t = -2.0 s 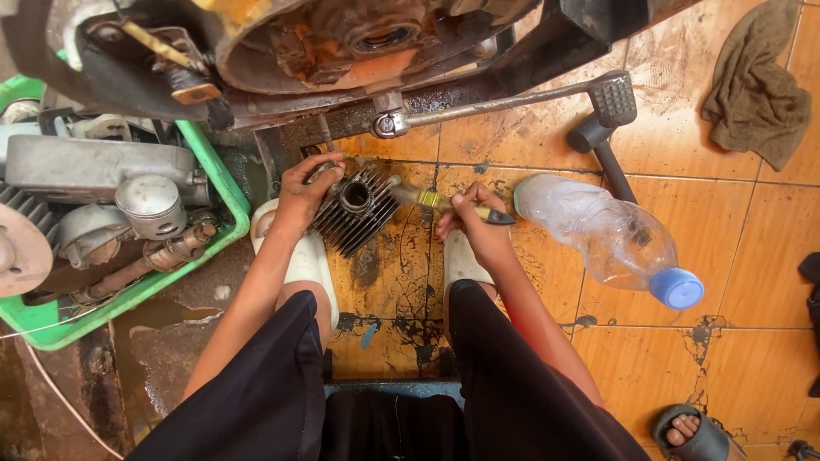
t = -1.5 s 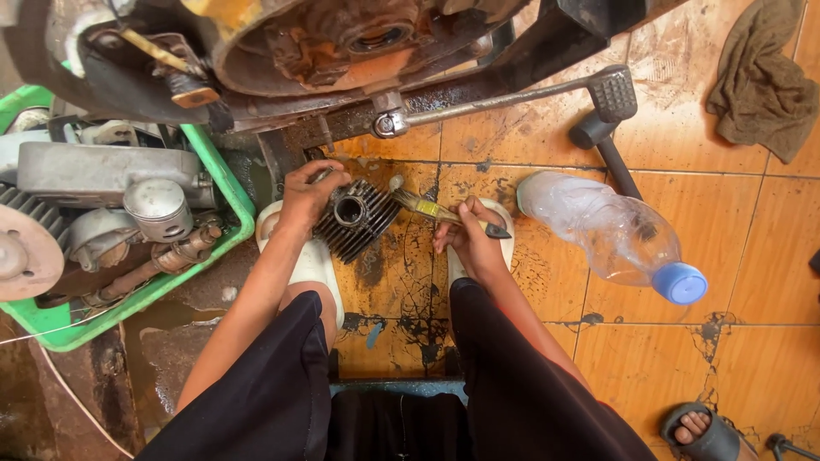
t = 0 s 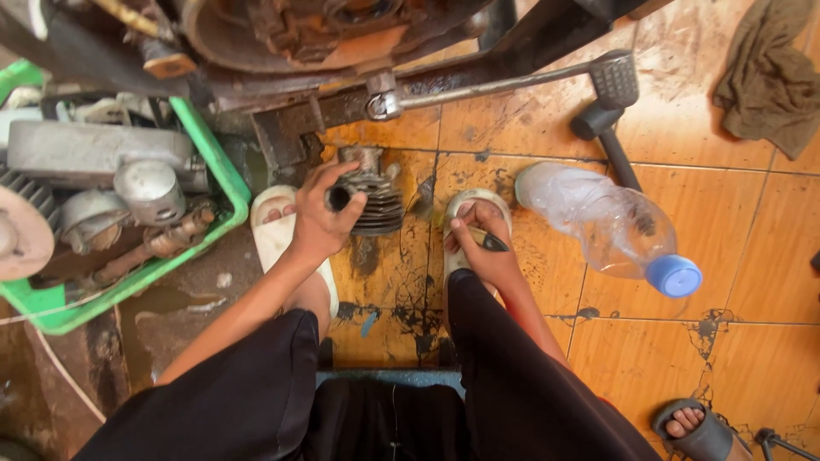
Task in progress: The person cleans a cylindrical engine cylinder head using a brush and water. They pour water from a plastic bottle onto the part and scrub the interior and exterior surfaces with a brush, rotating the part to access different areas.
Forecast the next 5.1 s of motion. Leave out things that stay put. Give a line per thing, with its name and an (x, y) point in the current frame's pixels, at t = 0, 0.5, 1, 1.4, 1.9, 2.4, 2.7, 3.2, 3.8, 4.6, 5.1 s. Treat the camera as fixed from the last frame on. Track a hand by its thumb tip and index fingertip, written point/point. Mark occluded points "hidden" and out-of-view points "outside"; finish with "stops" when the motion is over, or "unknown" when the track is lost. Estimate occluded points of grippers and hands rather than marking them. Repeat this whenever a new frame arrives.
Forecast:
dark finned engine cylinder: (365, 195) (362, 195) (352, 196) (363, 205) (380, 210) (372, 196) stops
paintbrush with yellow band and black tip: (466, 227) (448, 222) (447, 216) (464, 224) (475, 230) (432, 244) (426, 241) (409, 210) (408, 224) (417, 232) (423, 244)
left hand: (364, 193)/(356, 163) (365, 186)/(338, 142) (337, 186)/(327, 145) (366, 209)/(375, 153) (383, 188)/(395, 157) (370, 148)/(369, 142) (376, 148)/(352, 122) (360, 130)/(365, 130) (358, 127)/(362, 127) (358, 130)/(365, 132) (359, 133)/(366, 133)
right hand: (449, 219)/(456, 234) (450, 213)/(455, 223) (450, 208)/(446, 212) (476, 219)/(473, 221) (492, 227)/(486, 228) (425, 244)/(429, 241) (413, 248)/(412, 244) (397, 211)/(392, 213) (391, 228)/(394, 231) (409, 232)/(401, 229) (408, 243)/(405, 243)

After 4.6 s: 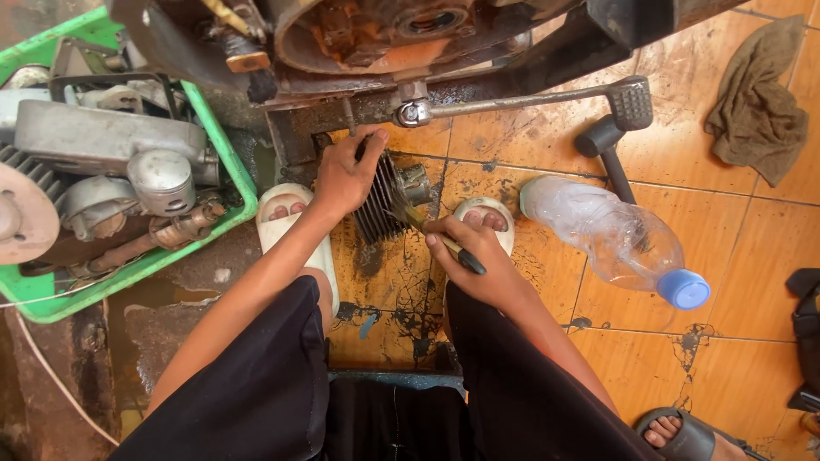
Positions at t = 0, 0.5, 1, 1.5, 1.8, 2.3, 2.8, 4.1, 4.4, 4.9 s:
paintbrush with yellow band and black tip: (437, 236) (440, 248) (448, 216) (441, 196) (453, 182) (453, 197) (462, 233) (443, 251) (450, 227) (439, 210)
left hand: (380, 132)/(384, 134) (380, 135)/(384, 135) (397, 147)/(383, 128) (404, 165)/(384, 126) (403, 159)/(388, 134) (405, 157)/(381, 128) (396, 148)/(378, 125) (394, 143)/(373, 123) (393, 144)/(373, 125) (364, 137)/(369, 126)
right hand: (429, 235)/(421, 232) (426, 246)/(421, 246) (442, 209)/(430, 206) (431, 198)/(424, 199) (446, 176)/(437, 184) (451, 185)/(442, 184) (453, 232)/(447, 226) (430, 249)/(420, 247) (434, 219)/(425, 219) (419, 206)/(421, 211)

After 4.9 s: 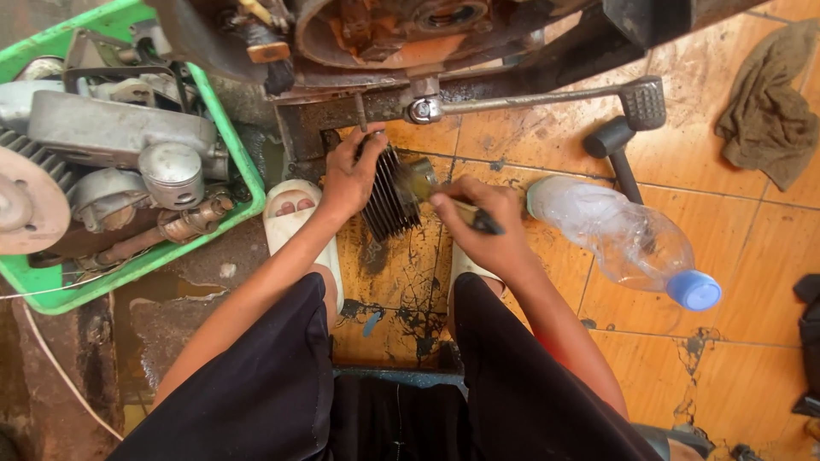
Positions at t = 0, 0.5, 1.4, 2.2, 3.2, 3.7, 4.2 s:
dark finned engine cylinder: (393, 195) (395, 188) (395, 182) (387, 184) (389, 204) (402, 178) (404, 179)
paintbrush with yellow band and black tip: (454, 205) (431, 240) (422, 209) (458, 196) (442, 180) (454, 152) (459, 175)
left hand: (377, 130)/(383, 119) (393, 132)/(388, 116) (396, 134)/(377, 120) (349, 206)/(333, 167) (367, 173)/(359, 193) (357, 158)/(354, 174) (359, 149)/(363, 155)
right hand: (433, 200)/(435, 206) (416, 240)/(419, 248) (402, 212)/(397, 209) (419, 248)/(448, 195) (413, 204)/(435, 178) (432, 147)/(444, 139) (453, 168)/(444, 154)

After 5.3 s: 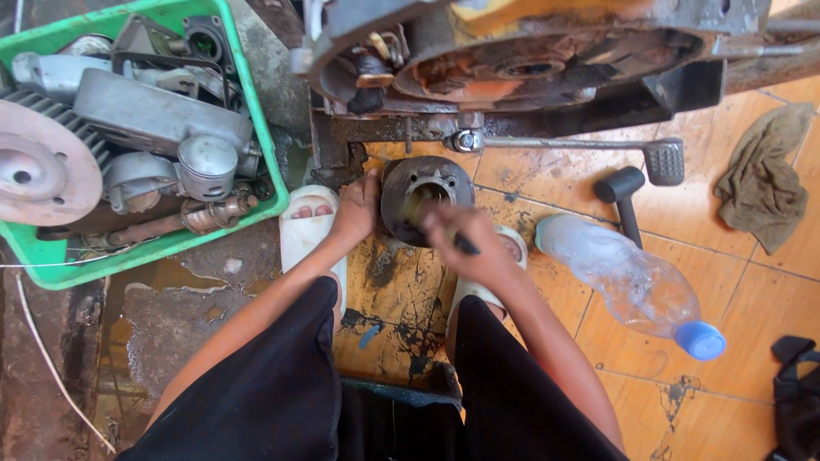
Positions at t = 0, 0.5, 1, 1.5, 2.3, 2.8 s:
paintbrush with yellow band and black tip: (439, 225) (438, 255) (475, 227) (507, 222) (477, 181) (459, 173)
right hand: (433, 229)/(420, 231) (426, 252)/(415, 249) (473, 224)/(457, 219) (500, 219)/(485, 212) (500, 167)/(491, 191) (498, 172)/(496, 168)

